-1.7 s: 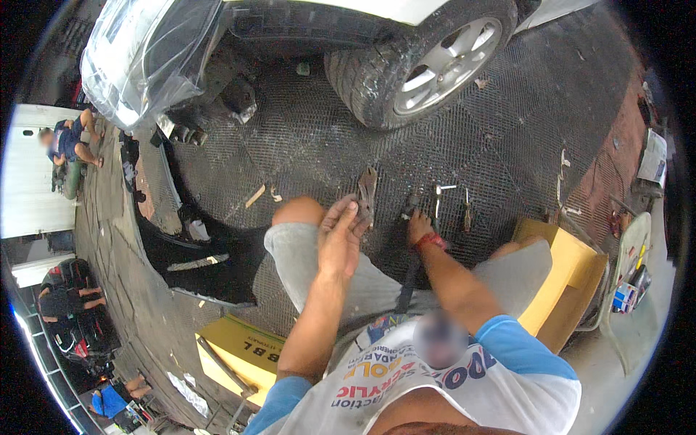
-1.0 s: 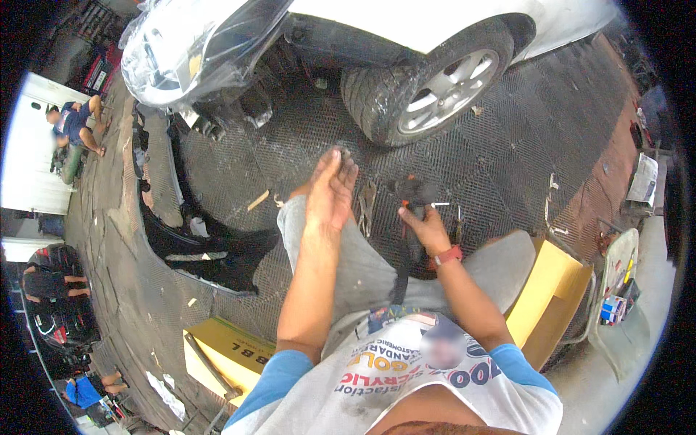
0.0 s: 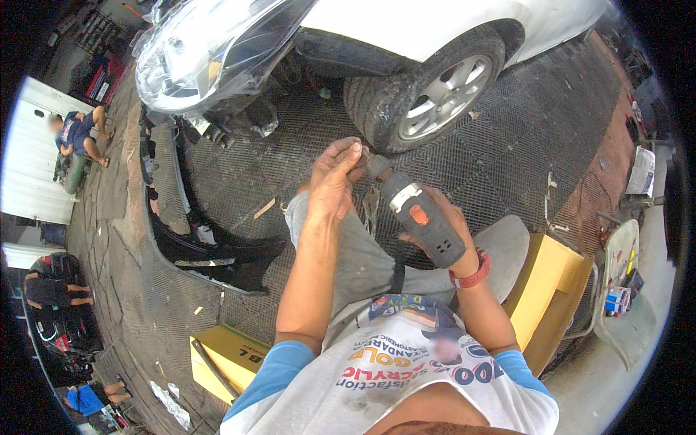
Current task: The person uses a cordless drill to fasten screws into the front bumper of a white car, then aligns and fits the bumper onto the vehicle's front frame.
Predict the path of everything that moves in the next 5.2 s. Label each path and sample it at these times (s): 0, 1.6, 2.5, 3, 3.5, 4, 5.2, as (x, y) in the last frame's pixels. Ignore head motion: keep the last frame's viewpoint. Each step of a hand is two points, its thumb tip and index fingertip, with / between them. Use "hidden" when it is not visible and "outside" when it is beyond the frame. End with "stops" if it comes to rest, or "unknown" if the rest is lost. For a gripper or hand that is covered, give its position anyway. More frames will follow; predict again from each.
grey and orange cordless drill: (418, 213) (417, 175) (397, 145) (393, 144) (392, 143) (393, 145) (389, 139)
left hand: (356, 146)/(356, 141) (326, 58)/(315, 49) (320, 49)/(314, 46) (319, 47)/(318, 42) (319, 48)/(316, 42) (328, 50)/(325, 48) (324, 61)/(312, 58)
right hand: (402, 236)/(416, 189) (372, 197)/(382, 171) (347, 164)/(357, 141) (343, 158)/(351, 136) (345, 157)/(354, 131) (348, 158)/(356, 135) (351, 157)/(383, 108)

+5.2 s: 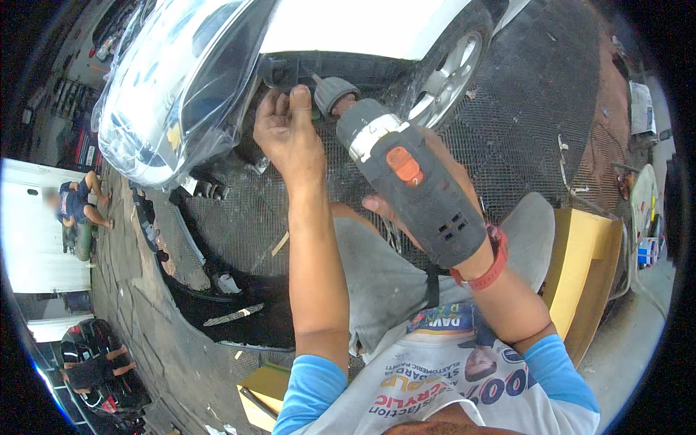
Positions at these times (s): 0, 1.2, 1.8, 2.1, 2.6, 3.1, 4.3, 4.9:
grey and orange cordless drill: (407, 176) (392, 181) (397, 182) (401, 180) (398, 178) stops
left hand: (301, 88)/(286, 86) (305, 87)/(294, 89) (310, 88)/(293, 90) (308, 86)/(297, 89) (307, 89)/(298, 95) stops
right hand: (367, 208)/(391, 136) (367, 193)/(384, 128) (371, 190)/(388, 125) (377, 184)/(387, 118) (378, 178)/(383, 114) stops

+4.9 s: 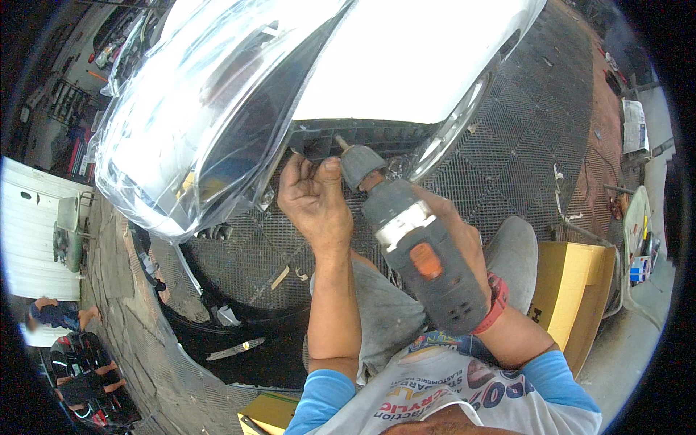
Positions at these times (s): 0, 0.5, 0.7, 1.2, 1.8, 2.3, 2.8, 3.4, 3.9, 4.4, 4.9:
grey and orange cordless drill: (422, 252) (424, 249) (422, 249) (422, 243) (418, 239) (400, 233) (465, 248) (492, 239) (486, 241) (486, 228) (461, 199)
left hand: (336, 154)/(323, 155) (333, 153)/(320, 149) (334, 154)/(321, 156) (333, 150)/(321, 153) (328, 148)/(319, 154) (313, 142)/(299, 132) (315, 145)/(278, 127) (330, 137)/(279, 134) (288, 142)/(284, 122) (345, 151)/(317, 137) (382, 134)/(373, 136)
right hand: (404, 249)/(413, 185) (403, 247)/(412, 183) (404, 245)/(412, 182) (390, 251)/(411, 184) (390, 249)/(413, 183) (386, 251)/(399, 186) (441, 269)/(458, 221) (465, 256)/(465, 238) (461, 261)/(460, 243) (457, 251)/(460, 231) (436, 227)/(438, 204)

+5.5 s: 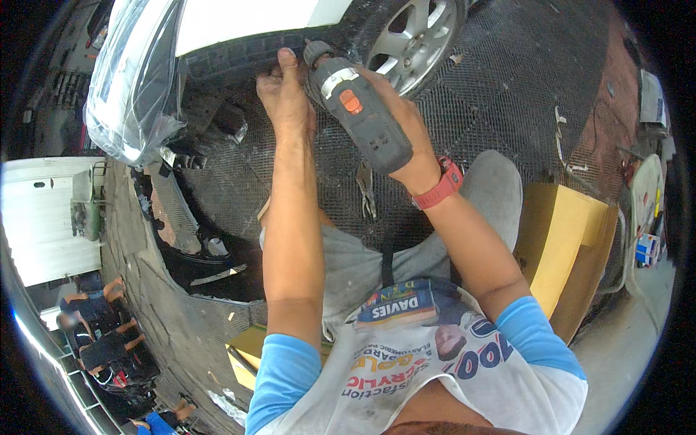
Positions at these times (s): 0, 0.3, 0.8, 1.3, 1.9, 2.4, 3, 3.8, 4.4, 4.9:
grey and orange cordless drill: (357, 111) (359, 109) (365, 104) (401, 114) (407, 148) (434, 155) (640, 168) (652, 141) hidden hidden
left hand: (282, 52)/(293, 61) (285, 51)/(293, 55) (285, 51)/(291, 50) (226, 68)/(217, 72) (244, 60)/(219, 64) (281, 45)/(245, 54) (291, 216)/(263, 200) (241, 285)/(217, 293) (238, 305)/(211, 308) outside
right hand: (347, 121)/(357, 73) (343, 120)/(355, 74) (342, 118)/(357, 76) (366, 133)/(380, 96) (378, 167)/(385, 148) (395, 174)/(410, 148) (629, 182)/(646, 172) (638, 157)/(654, 155) (578, 150)/(567, 116) (622, 248)/(616, 195)

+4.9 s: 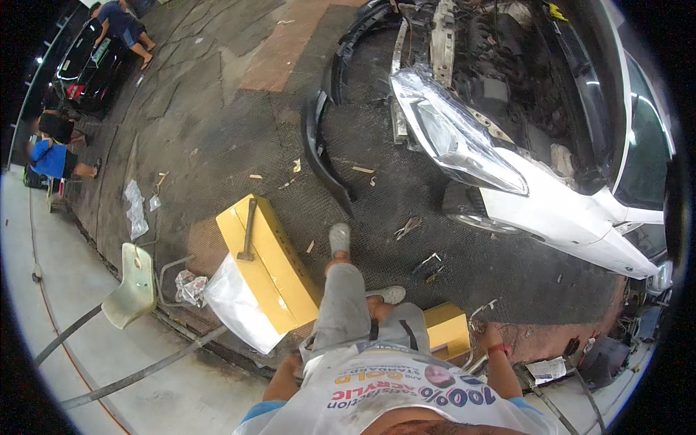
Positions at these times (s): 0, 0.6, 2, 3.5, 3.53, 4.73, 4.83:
black plastic front bumper: (328, 92) (328, 92) (328, 92) (344, 54) (344, 53) (371, 34) (372, 38)
left hand: (306, 349)/(300, 348) (232, 234)/(231, 234) (191, 60)/(190, 66) (361, 13)/(359, 27) (360, 13)/(360, 27) outside/(396, 1) outside/(399, 2)
right hand: (475, 332)/(484, 323) (400, 228)/(413, 223) (289, 48)/(305, 51) (317, 87)/(323, 93) (317, 88)/(323, 94) (340, 54)/(358, 72) (344, 56)/(361, 75)

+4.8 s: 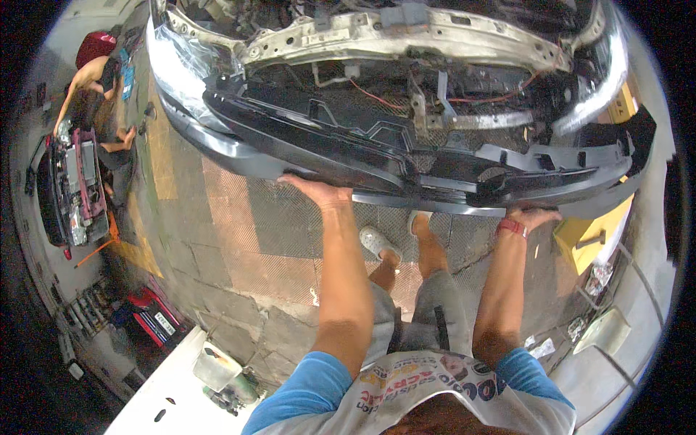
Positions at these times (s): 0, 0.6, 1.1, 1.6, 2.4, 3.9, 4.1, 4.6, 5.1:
black plastic front bumper: (430, 176) (410, 131) (473, 142) (449, 133) (414, 165) (434, 171) (438, 165) (427, 161) (424, 158)
left hand: (278, 179)/(298, 149) (277, 157)/(300, 132) (267, 166)/(293, 131) (261, 170)/(285, 133) (264, 181)/(289, 150) (260, 191)/(285, 153) (259, 189)/(286, 150) (265, 179)/(295, 141) (275, 164)/(312, 154)
right hand: (565, 218)/(551, 182) (555, 173)/(535, 145) (546, 182)/(520, 156) (545, 181)/(523, 151) (534, 199)/(515, 175) (545, 214)/(526, 180) (544, 210)/(523, 177) (534, 183)/(510, 161) (529, 167)/(506, 151)

